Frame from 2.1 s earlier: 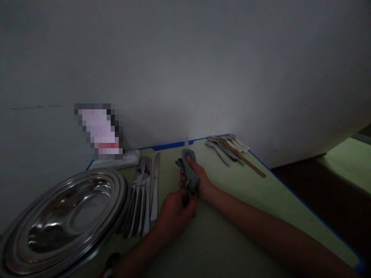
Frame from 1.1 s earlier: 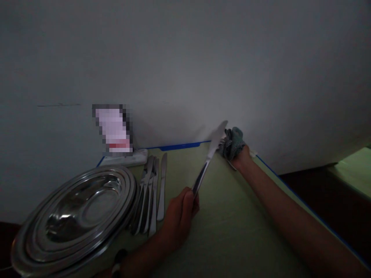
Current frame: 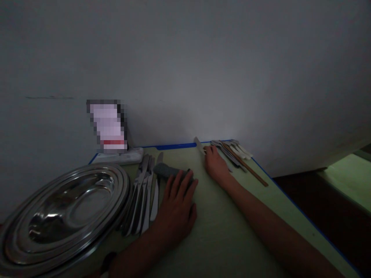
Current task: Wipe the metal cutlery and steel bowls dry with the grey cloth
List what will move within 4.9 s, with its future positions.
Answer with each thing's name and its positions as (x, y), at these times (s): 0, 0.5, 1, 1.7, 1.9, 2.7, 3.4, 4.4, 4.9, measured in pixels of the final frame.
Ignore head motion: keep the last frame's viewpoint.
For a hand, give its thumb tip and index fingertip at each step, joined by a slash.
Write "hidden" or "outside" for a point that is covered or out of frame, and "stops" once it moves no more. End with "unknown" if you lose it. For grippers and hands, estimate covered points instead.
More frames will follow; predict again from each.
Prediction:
grey cloth: (172, 172) (174, 172) (174, 172) (181, 176) (183, 175) (187, 178) (197, 192) (200, 189) (197, 180)
steel table knife: (203, 154) (208, 157) (213, 157) (218, 161) stops
steel table knife: (157, 186) (157, 186) (157, 186) (157, 186) (157, 186) (166, 187) (170, 181) stops
left hand: (191, 202)/(198, 183) (191, 202)/(196, 182) (192, 204)/(196, 183) (188, 207)/(194, 183) (187, 207)/(192, 184) (175, 213)/(170, 208) (184, 214)/(194, 206) (192, 212)/(192, 191) (186, 195)/(189, 174)
right hand: (207, 156)/(204, 150) (207, 159)/(201, 157) (213, 159)/(209, 158) (202, 176)/(193, 174) (201, 171)/(193, 170) (198, 168)/(193, 169) (197, 184)/(193, 175) (207, 181)/(200, 184) (210, 168)/(204, 165)

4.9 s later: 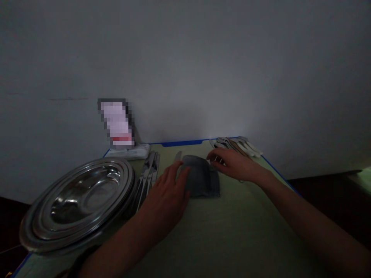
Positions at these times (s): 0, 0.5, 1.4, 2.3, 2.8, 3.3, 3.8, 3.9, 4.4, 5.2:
grey cloth: (199, 177) (201, 177) (207, 188) (207, 175) (196, 167) (201, 150) (191, 154) (189, 154) (188, 162) (189, 160)
steel table knife: (177, 161) (177, 161) (177, 161) (170, 177) (175, 177) (180, 177) (172, 169) (172, 169) (180, 172) (185, 173)
left hand: (187, 190)/(191, 170) (185, 193)/(195, 175) (181, 188)/(192, 183) (164, 189)/(167, 190) unknown
right hand: (213, 165)/(207, 161) (217, 171)/(205, 172) (230, 194)/(223, 196) (210, 161)/(210, 162) (206, 159)/(205, 156) (210, 147)/(210, 144) (199, 150)/(198, 144) (198, 150)/(196, 146) (195, 156)/(188, 159) (201, 147)/(185, 152)

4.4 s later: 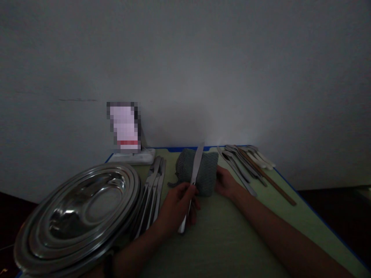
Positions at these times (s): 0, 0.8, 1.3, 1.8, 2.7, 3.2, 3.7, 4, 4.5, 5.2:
grey cloth: (198, 171) (198, 169) (198, 170) (194, 167) (197, 167) (218, 164) (206, 169) (207, 170) (203, 166) (198, 171)
steel table knife: (192, 185) (197, 186) (192, 182) (188, 179) (197, 189) (209, 189) (203, 191) (207, 193) (205, 188) (203, 191)
left hand: (197, 185)/(198, 193) (200, 190)/(201, 198) (194, 185)/(198, 184) (191, 181)/(194, 179) (203, 197)/(203, 201) (207, 214)/(210, 209) (205, 209)/(206, 211) (210, 216)/(211, 218) (206, 214)/(210, 211) (205, 212)/(209, 213)
right hand: (206, 165)/(197, 167) (211, 155)/(194, 159) (208, 160)/(200, 158) (198, 170)/(193, 166) (201, 160)/(198, 161) (216, 155)/(218, 159) (205, 160)/(202, 163) (207, 164)/(205, 163) (209, 156)/(201, 159) (200, 162)/(197, 164)

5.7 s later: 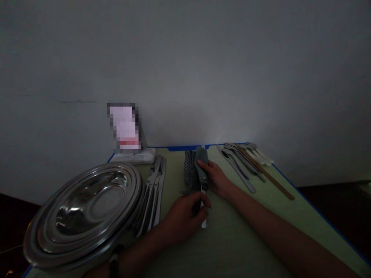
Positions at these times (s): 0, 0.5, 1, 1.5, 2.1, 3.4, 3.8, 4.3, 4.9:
grey cloth: (196, 170) (195, 170) (197, 170) (197, 169) (196, 170) (204, 166) (202, 167) stops
left hand: (206, 209)/(209, 210) (206, 209)/(210, 210) (206, 208)/(210, 209) (205, 211)/(210, 211) (204, 210)/(210, 210) (217, 226)/(216, 205) (215, 224)/(215, 212) (213, 221)/(215, 212) (211, 219)/(215, 213)
right hand: (198, 161)/(195, 161) (198, 160)/(194, 161) (202, 155)/(197, 160) (199, 161)/(197, 161) (196, 163)/(194, 161) (203, 157)/(200, 156) (202, 157)/(199, 157) stops

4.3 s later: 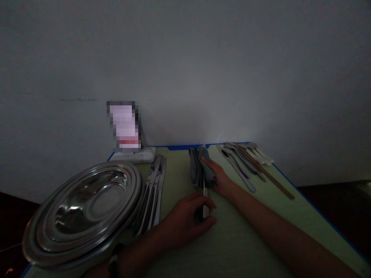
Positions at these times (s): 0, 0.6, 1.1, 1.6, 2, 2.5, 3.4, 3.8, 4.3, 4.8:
grey cloth: (202, 167) (201, 167) (200, 164) (201, 165) (199, 165) (199, 164) (197, 167) (198, 166) (197, 166) (208, 160)
steel table knife: (205, 185) (205, 185) (198, 180) (205, 187) (201, 183) (202, 181) (200, 184) (201, 184) (201, 184) (209, 185)
left hand: (213, 220)/(216, 211) (211, 218)/(215, 212) (200, 199)/(208, 202) (208, 206)/(212, 214) (201, 195)/(207, 202) (201, 195)/(206, 202) (201, 197)/(207, 204) (201, 198)/(207, 205) (201, 197)/(207, 204) (205, 222)/(209, 218)
right hand: (200, 157)/(197, 157) (200, 158)/(197, 157) (207, 152)/(200, 155) (201, 159)/(200, 157) (201, 158)/(199, 157) (201, 157)/(198, 157) (199, 159)/(196, 158) (198, 159)/(195, 158) (199, 157)/(195, 157) (209, 152)/(205, 154)

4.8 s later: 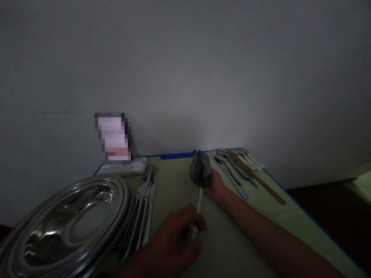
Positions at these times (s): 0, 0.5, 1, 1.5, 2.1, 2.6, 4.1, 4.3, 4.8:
grey cloth: (201, 169) (199, 171) (199, 172) (200, 172) (201, 172) (195, 174) (186, 182) (195, 173) (198, 173)
steel table knife: (201, 197) (197, 195) (195, 197) (197, 198) (196, 200) (190, 195) (184, 194) (194, 203) (195, 204)
left hand: (197, 238)/(201, 233) (202, 223)/(203, 221) (197, 229)/(196, 236) (199, 230)/(186, 236) (200, 235)/(187, 244) (196, 220)/(182, 232) (191, 216)/(183, 225) (195, 242)/(190, 249) (195, 246)/(190, 248)

